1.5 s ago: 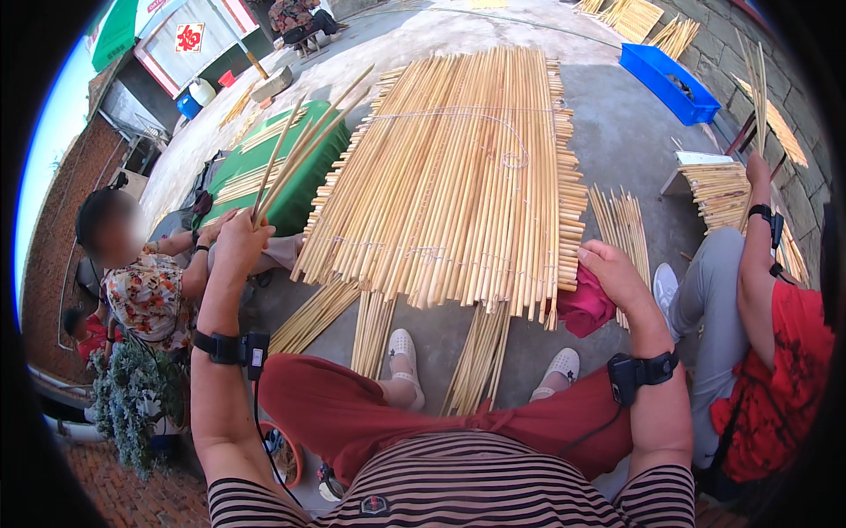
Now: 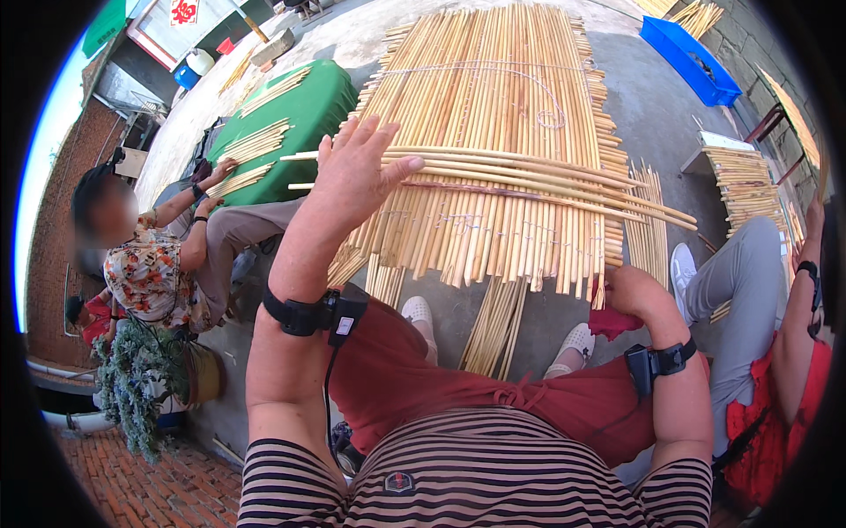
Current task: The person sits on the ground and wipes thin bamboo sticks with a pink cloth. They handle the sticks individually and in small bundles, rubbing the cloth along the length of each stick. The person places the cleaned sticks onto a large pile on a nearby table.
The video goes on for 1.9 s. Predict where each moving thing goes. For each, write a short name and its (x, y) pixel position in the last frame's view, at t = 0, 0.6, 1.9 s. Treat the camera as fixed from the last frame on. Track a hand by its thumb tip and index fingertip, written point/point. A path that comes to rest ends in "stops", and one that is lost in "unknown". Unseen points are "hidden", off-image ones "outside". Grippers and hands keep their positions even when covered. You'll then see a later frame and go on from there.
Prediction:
pink cloth: (612, 318) (591, 347) (600, 318)
left hand: (420, 161)/(389, 128) (509, 314)/(485, 289) (517, 311)/(508, 280)
right hand: (602, 297)/(606, 283) (592, 333)/(594, 316) (601, 349)/(607, 334)

